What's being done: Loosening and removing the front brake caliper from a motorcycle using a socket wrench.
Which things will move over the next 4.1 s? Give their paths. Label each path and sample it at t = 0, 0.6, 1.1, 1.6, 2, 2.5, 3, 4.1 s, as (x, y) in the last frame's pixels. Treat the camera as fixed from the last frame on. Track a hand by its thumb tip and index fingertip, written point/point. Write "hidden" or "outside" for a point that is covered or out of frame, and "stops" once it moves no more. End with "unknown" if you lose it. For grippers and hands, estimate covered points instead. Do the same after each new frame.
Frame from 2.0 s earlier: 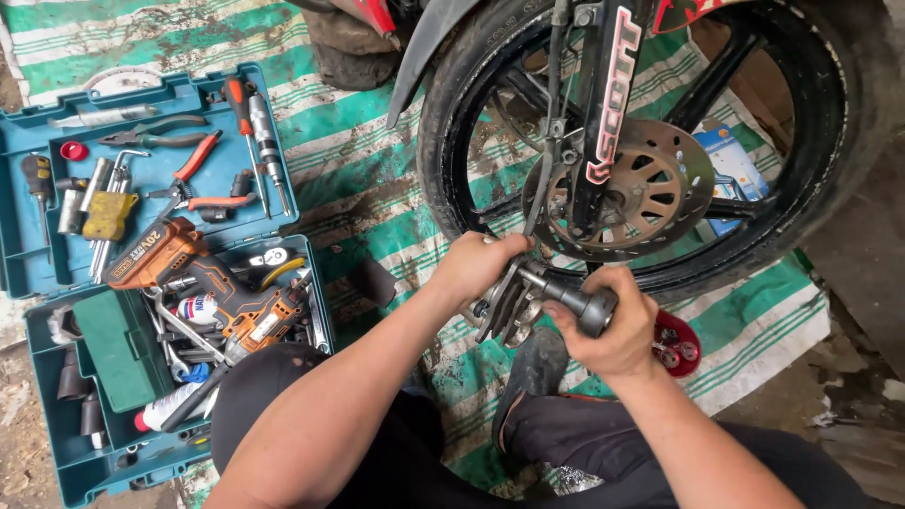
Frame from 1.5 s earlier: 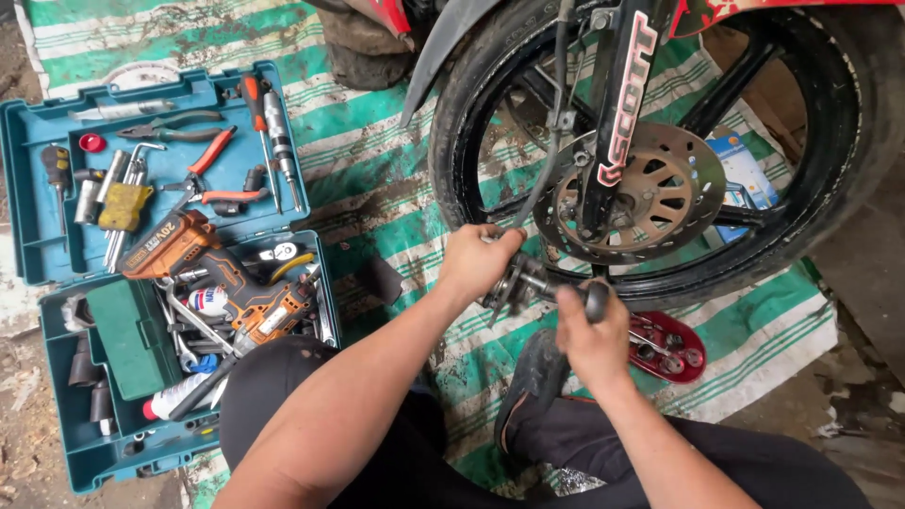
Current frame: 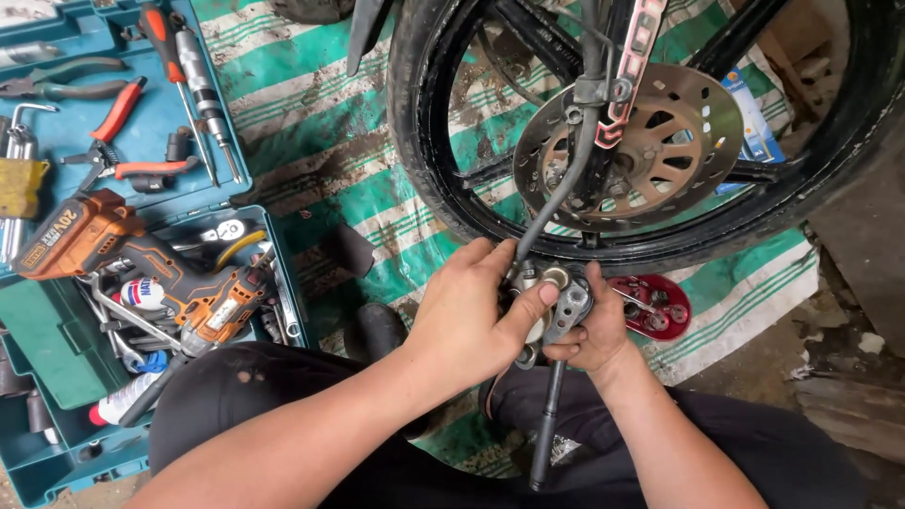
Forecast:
silver brake caliper: (540, 307) (525, 291) (495, 294) (493, 256) (492, 283) (499, 273) (498, 256) (497, 272)
ratchet socket wrench: (559, 368) (548, 363) (590, 317) (560, 308) (589, 296) (585, 292) (581, 307) (605, 292)
left hand: (550, 294)/(517, 255) (517, 244)/(492, 230) (533, 234)/(524, 248) (520, 217)/(496, 211) (518, 214)/(501, 231) (516, 208)/(495, 239) (503, 208)/(496, 217) (509, 210)/(491, 236)
right hand: (605, 263)/(553, 297) (603, 255)/(558, 294) (539, 310)/(584, 285) (577, 247)/(566, 283) (542, 288)/(579, 269) (578, 255)/(581, 274) (573, 265)/(571, 300) (567, 274)/(590, 278)

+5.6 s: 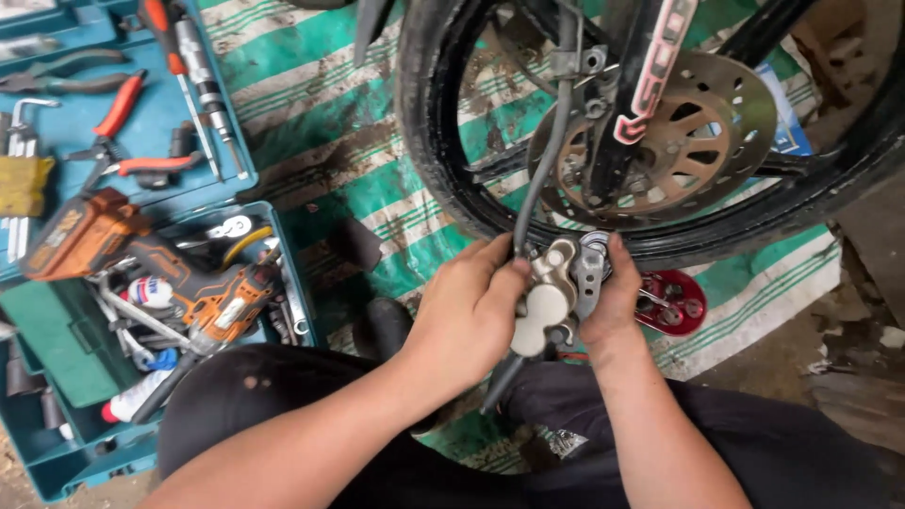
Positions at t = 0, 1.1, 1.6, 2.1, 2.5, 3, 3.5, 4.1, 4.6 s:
silver brake caliper: (549, 297) (563, 289) (565, 291) (563, 293) (511, 270) (482, 286) (488, 271) (498, 236) (493, 274)
ratchet socket wrench: (515, 365) (514, 379) (515, 383) (515, 383) (551, 307) (565, 305) (569, 283) (552, 302) (578, 279)
left hand: (520, 263)/(532, 259) (539, 290)/(532, 255) (545, 294)/(533, 257) (544, 296)/(528, 255) (545, 236)/(503, 223) (528, 214)/(494, 228) (534, 202)/(497, 224) (515, 189)/(493, 201) (530, 205)/(506, 222)
right hand: (621, 233)/(585, 234) (609, 238)/(554, 246) (609, 240)/(554, 249) (607, 240)/(559, 249) (602, 246)/(573, 244) (520, 297)/(575, 279) (523, 278)/(577, 258) (570, 223)/(565, 265) (529, 268)/(583, 253)

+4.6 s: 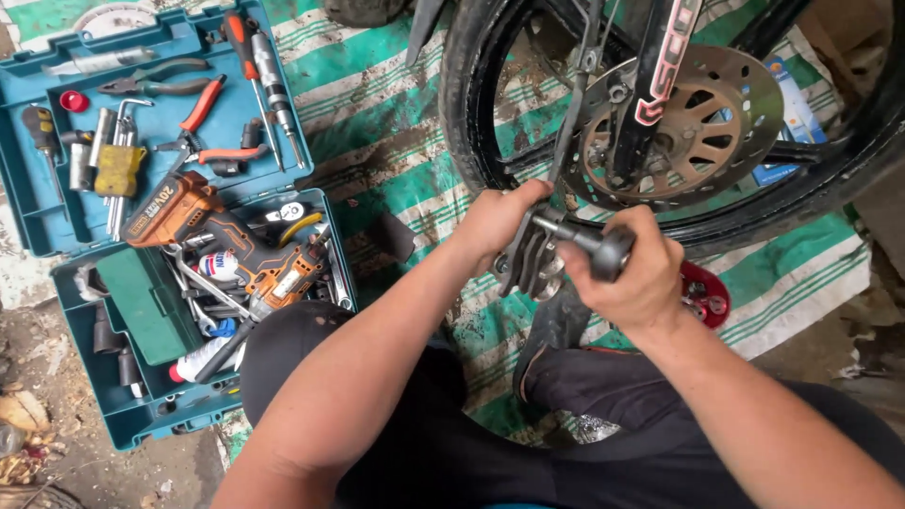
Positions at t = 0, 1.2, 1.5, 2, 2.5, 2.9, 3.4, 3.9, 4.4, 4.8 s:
silver brake caliper: (526, 254) (553, 235) (566, 249) (593, 251) (570, 235) (535, 245) (535, 248) (535, 227) (532, 252) (526, 255)
ratchet socket wrench: (604, 254) (559, 314) (569, 328) (576, 339) (571, 307) (618, 251) (610, 241) (578, 272) (610, 260) (594, 249)
left hand: (562, 189)/(536, 210) (549, 180)/(518, 189) (537, 254)/(528, 200) (562, 290)/(559, 215) (567, 243)/(530, 191) (547, 175)/(526, 205) (565, 187)/(532, 211) (551, 179)/(519, 199) (546, 195)/(528, 220) (556, 198)/(536, 214)
right hand: (561, 246)/(608, 233) (612, 207)/(584, 247) (614, 227)/(574, 244) (621, 228)/(570, 242) (617, 220)/(569, 236) (578, 243)/(602, 239) (568, 234)/(607, 224) (601, 204)/(593, 242) (568, 252)/(598, 251) (566, 240)/(612, 221)

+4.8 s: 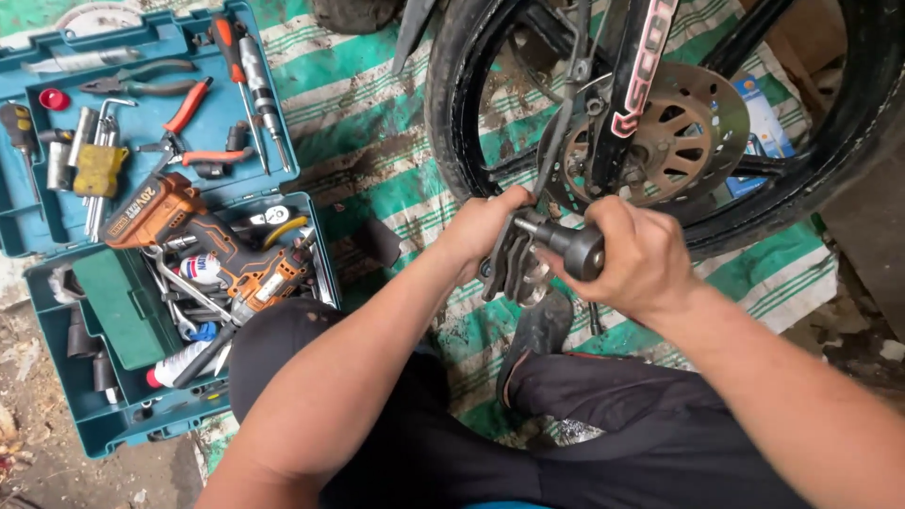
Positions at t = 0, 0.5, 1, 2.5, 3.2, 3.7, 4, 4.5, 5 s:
silver brake caliper: (512, 257) (519, 228) (519, 240) (548, 278) (536, 258) (539, 268) (562, 244) (510, 249) (541, 236)
ratchet socket wrench: (577, 252) (591, 252) (605, 250) (583, 363) (583, 285) (564, 299) (580, 297) hidden hidden
left hand: (541, 201)/(522, 217) (535, 180)/(504, 203) (533, 187)/(517, 214) (567, 278)/(545, 217) (538, 226)/(539, 229) (531, 232)/(544, 231) (566, 224)/(585, 237) (528, 202)/(516, 210) (539, 216)/(530, 216)
right hand: (550, 242)/(595, 224) (582, 207)/(581, 240) (558, 245)/(590, 249) (634, 249)/(595, 293) (570, 252)/(579, 264) (524, 312)/(535, 311) (550, 301)/(565, 297) (525, 260)/(520, 250) (562, 270)/(535, 235)

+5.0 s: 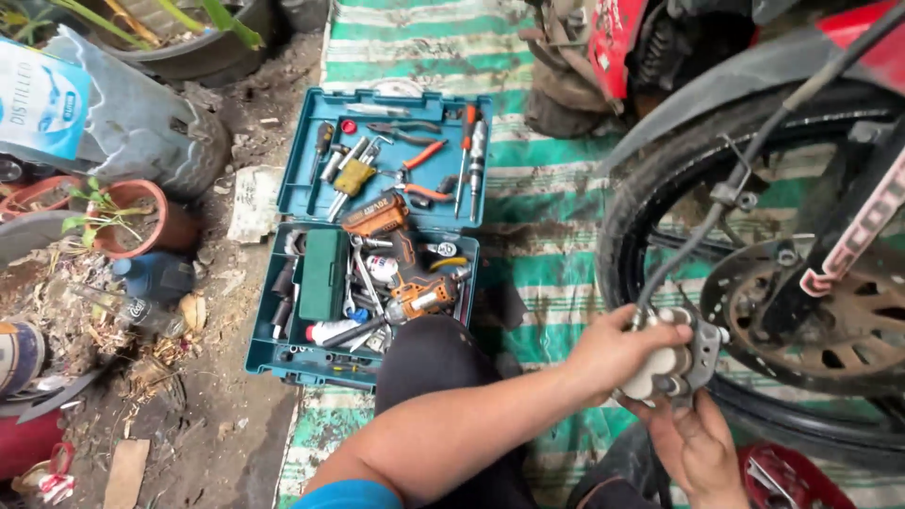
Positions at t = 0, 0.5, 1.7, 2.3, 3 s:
silver brake caliper: (670, 359) (669, 385) (691, 399) (690, 398) (677, 391)
left hand: (677, 334)/(666, 334) (678, 359)/(664, 352) (710, 432)/(700, 363) (709, 432)/(699, 366) (703, 416)/(682, 348)
right hand: (681, 405)/(663, 360) (667, 440)/(656, 384) (729, 421)/(744, 383) (724, 419)/(740, 383) (708, 408)/(724, 381)

